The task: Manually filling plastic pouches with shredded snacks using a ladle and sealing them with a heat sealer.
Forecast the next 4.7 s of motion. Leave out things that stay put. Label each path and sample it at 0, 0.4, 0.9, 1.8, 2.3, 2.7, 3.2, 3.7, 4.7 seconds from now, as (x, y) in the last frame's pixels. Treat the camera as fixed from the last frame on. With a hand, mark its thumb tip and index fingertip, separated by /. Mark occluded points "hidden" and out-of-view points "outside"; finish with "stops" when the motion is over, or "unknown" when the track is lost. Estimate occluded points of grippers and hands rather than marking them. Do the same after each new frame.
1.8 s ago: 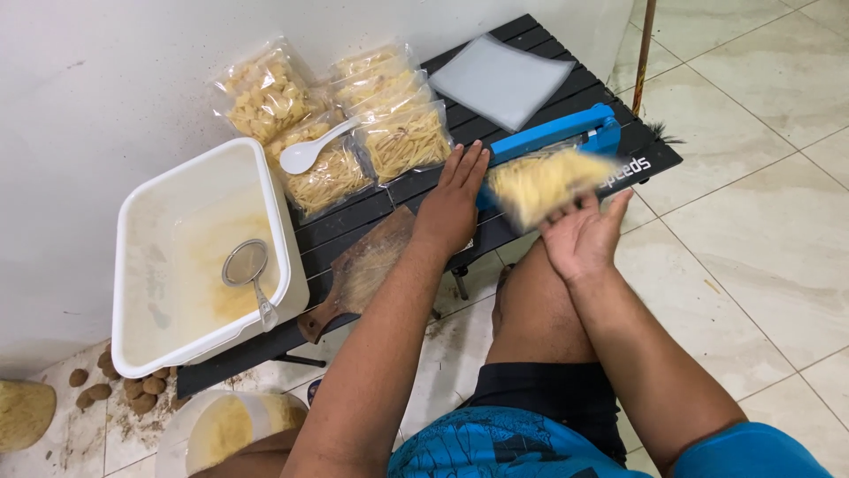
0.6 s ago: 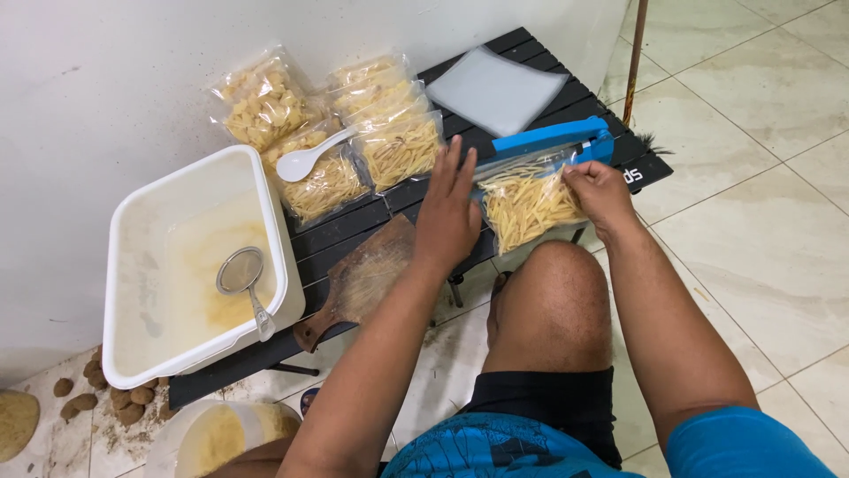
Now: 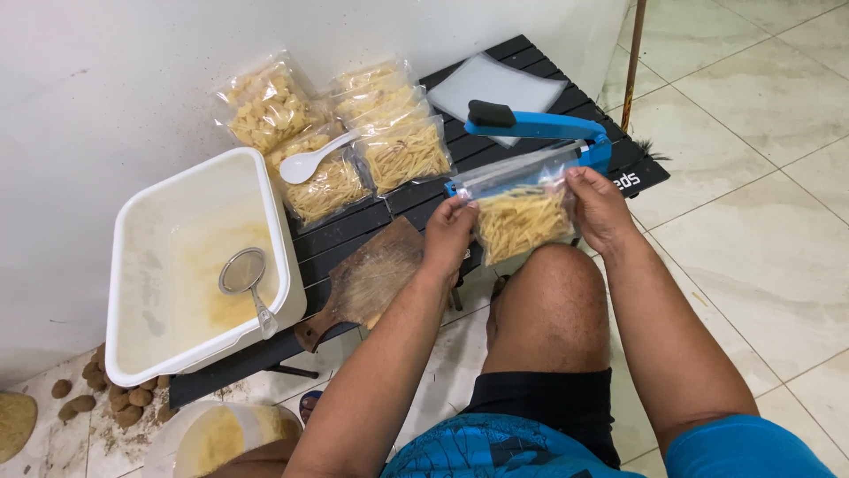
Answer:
clear pouch of potato sticks: (521, 216) (492, 229) (367, 366) (322, 435) (352, 354) (380, 323) (384, 308) (388, 295) (388, 319)
left hand: (476, 207)/(469, 199) (444, 243)/(447, 248) (306, 401)/(315, 401) outside (291, 393)/(302, 381) (350, 373)/(356, 365) (336, 338)/(348, 340) (376, 372)/(347, 349) (379, 349)/(365, 301)
right hand: (568, 172)/(564, 175) (551, 214)/(555, 219) (438, 337)/(443, 341) (381, 418)/(387, 415) (400, 306)/(400, 302) (448, 318)/(446, 312) (428, 282)/(432, 293) (432, 279)/(435, 288) (419, 337)/(386, 306)

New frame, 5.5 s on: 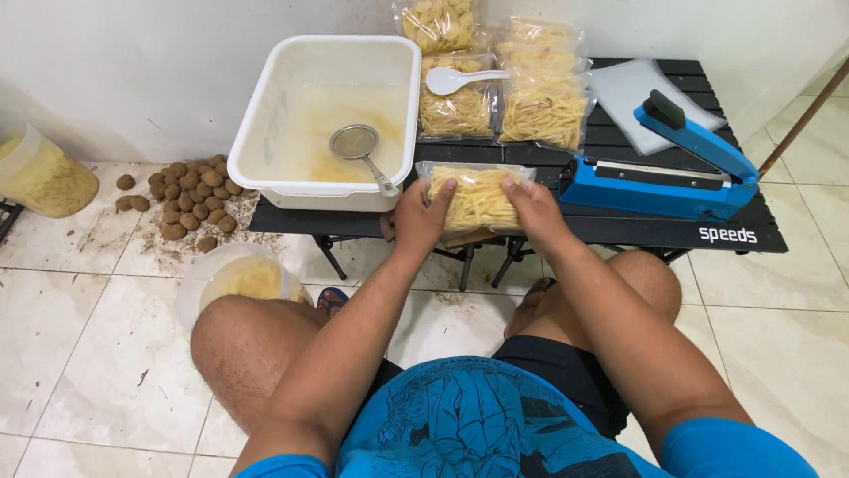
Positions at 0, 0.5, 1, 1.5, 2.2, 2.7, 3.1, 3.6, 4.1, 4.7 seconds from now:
clear pouch of potato sticks: (476, 199) (509, 234) (543, 292) (553, 248) (509, 264) (504, 274) (505, 239) (470, 122) (456, 96) (458, 97)
left hand: (452, 172)/(444, 193) (446, 236)/(431, 211) (486, 353)/(480, 319) (481, 294)/(474, 269) (464, 286)/(452, 272) (474, 287)/(465, 283) (484, 244)/(470, 255) (452, 130)/(438, 128) (449, 135)/(450, 136) (459, 141)/(454, 133)
right hand: (508, 182)/(497, 190) (547, 247)/(568, 224) (611, 309)/(592, 239) (629, 256)/(609, 213) (598, 240)/(545, 243) (533, 284)/(520, 252) (525, 245)/(522, 244) (481, 129)/(503, 114) (466, 104)/(486, 89) (464, 140)/(459, 103)

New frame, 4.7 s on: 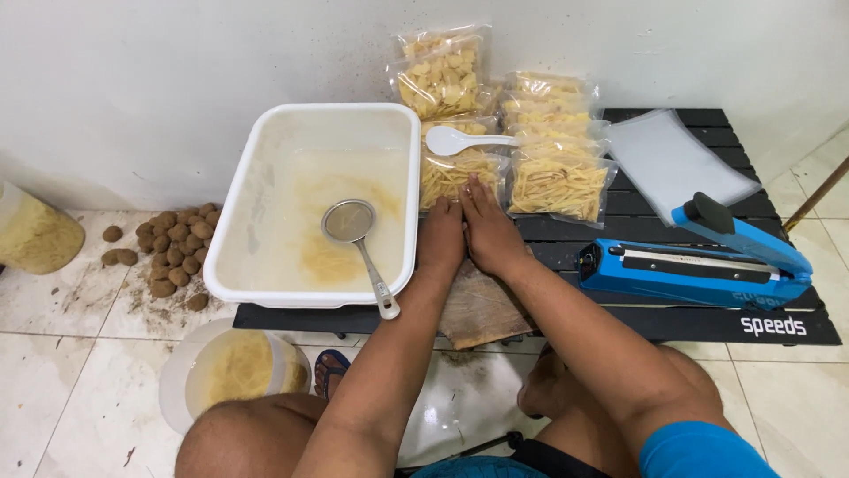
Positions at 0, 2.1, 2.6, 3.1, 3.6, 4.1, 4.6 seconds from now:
clear pouch of potato sticks: (460, 183) hidden hidden hidden (402, 286) stops
metal strainer ladle: (352, 226) (352, 226) (352, 226) (352, 226) (352, 226) (352, 226) (329, 239)
left hand: (463, 224)/(458, 214) outside (274, 456)/(225, 438) (295, 419)/(248, 388) (306, 400)/(267, 364) (266, 412)/(239, 378) outside

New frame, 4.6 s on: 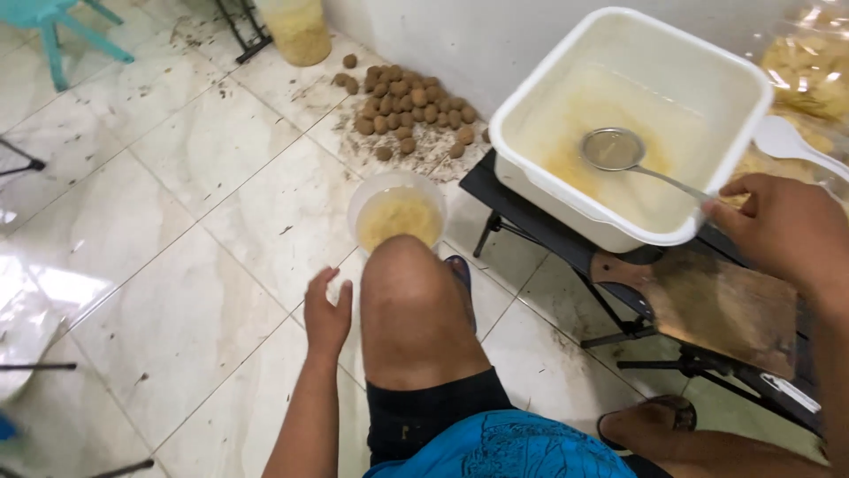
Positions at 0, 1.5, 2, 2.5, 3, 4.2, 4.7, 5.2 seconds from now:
metal strainer ladle: (617, 151) (429, 176) (438, 208) (410, 232) (409, 225) (422, 208) (423, 202) (422, 169)
scoop of potato sticks: hidden hidden hidden (402, 225) (406, 216) (419, 201) (418, 195) (417, 163)
left hand: (350, 286)/(339, 272) (358, 98)/(348, 85) (364, 97)/(358, 85) (367, 96)/(362, 85) (371, 99)/(366, 87) (391, 104)/(386, 90) (370, 107)/(363, 97) (360, 105)/(352, 95)
right hand: (721, 213)/(742, 204) (488, 232)/(478, 215) (456, 235)/(459, 241) (449, 238)/(445, 244) (434, 245)/(429, 246) (473, 249)/(463, 248) (480, 240)/(468, 237) (485, 221)/(473, 217)

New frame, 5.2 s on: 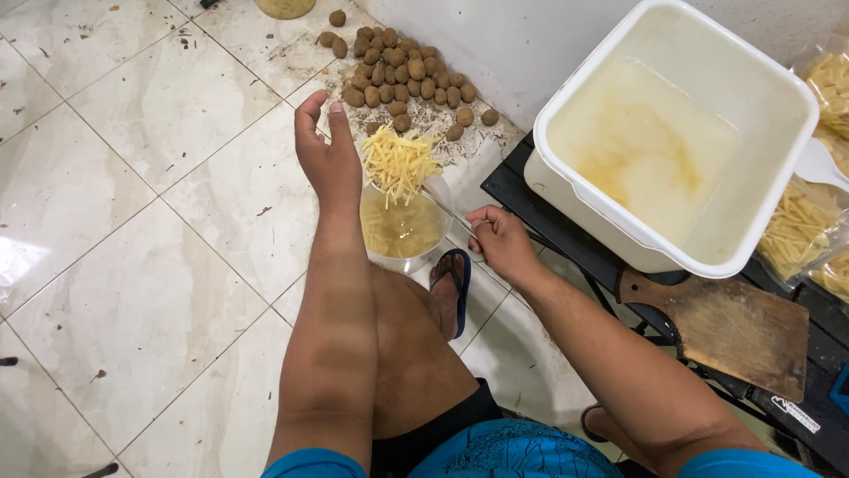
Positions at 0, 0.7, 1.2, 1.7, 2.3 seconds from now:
metal strainer ladle: (405, 169) (403, 197) (521, 79) (697, 130) (657, 149)
scoop of potato sticks: (399, 162) (397, 189) (514, 58) (696, 120) (685, 155)
left hand: (337, 103)/(326, 90) (310, 105)/(288, 95) (295, 108)/(272, 97) (340, 106)/(324, 91) (349, 109)/(338, 94)
right hand: (477, 227)/(464, 221) (476, 242)/(461, 234) (667, 179)/(636, 160) (783, 210)/(772, 190) (787, 223)/(757, 203)

